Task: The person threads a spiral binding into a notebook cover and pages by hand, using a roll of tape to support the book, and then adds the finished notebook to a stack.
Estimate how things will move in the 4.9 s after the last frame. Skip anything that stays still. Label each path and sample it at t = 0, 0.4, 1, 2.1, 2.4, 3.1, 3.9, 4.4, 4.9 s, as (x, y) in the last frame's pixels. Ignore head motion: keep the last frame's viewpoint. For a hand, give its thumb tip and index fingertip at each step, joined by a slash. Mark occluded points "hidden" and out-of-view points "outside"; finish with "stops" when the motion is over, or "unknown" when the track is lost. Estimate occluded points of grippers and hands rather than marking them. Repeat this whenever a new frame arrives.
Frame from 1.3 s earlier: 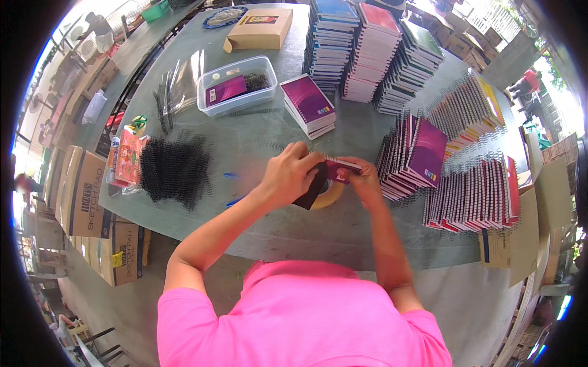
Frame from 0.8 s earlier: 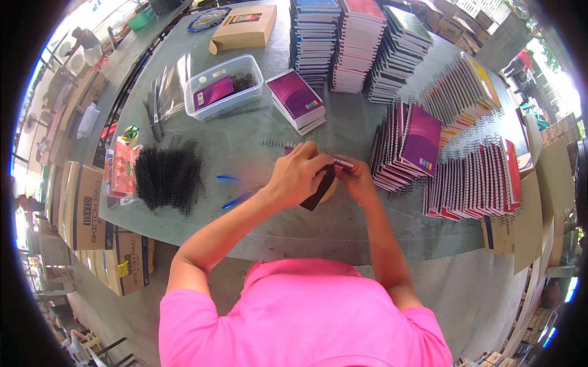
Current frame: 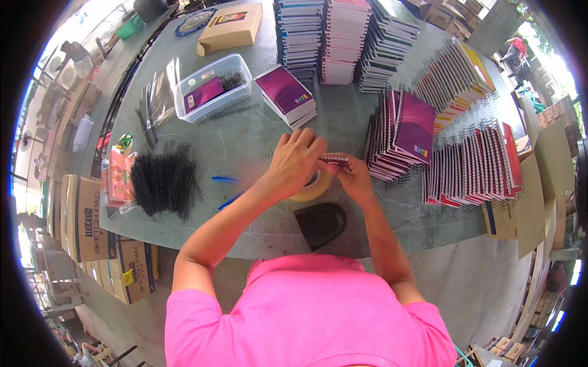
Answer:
purple spiral notebook: (323, 161) (327, 161) (327, 161) (343, 137) (412, 66) (413, 126) (418, 125) stops
purple notebook cover: (284, 90) (284, 90) (284, 90) (284, 90) (284, 90) (284, 90) (287, 88) (266, 111) (274, 100)
left hand: (318, 161)/(321, 150) (327, 163)/(328, 151) (327, 160)/(330, 156) (331, 131)/(329, 107) (398, 92)/(419, 73) (393, 132)/(384, 92) (291, 107)/(287, 101) (276, 109)/(270, 101) (256, 126)/(254, 115)
right hand: (326, 166)/(323, 159) (326, 166)/(324, 161) (334, 167)/(335, 159) (376, 153)/(376, 145) (418, 130)/(426, 116) (434, 142)/(434, 122) (317, 137)/(307, 125) (272, 84)/(272, 76) (278, 94)/(283, 87)

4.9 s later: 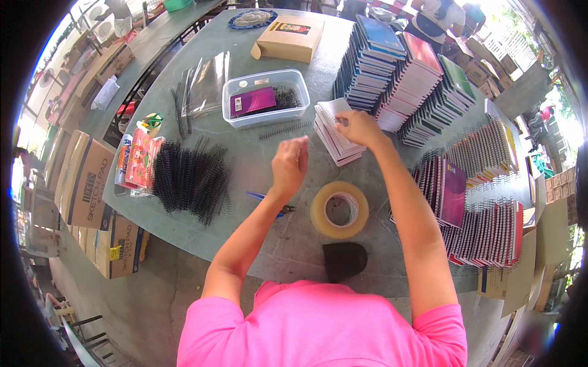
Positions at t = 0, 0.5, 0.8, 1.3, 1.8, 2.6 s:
purple notebook cover: (332, 133) (345, 125) (340, 125) (339, 117) (347, 115) (344, 116)
left hand: (305, 151)/(306, 140) (339, 140)/(342, 126) (327, 137)/(328, 134) (330, 132)/(332, 129) (339, 126)/(340, 127) (336, 128)/(336, 134)
right hand: (333, 126)/(338, 120) (342, 129)/(347, 119) (337, 128)/(344, 119) (338, 140)/(346, 123) (344, 137)/(351, 119) (343, 138)/(351, 121)

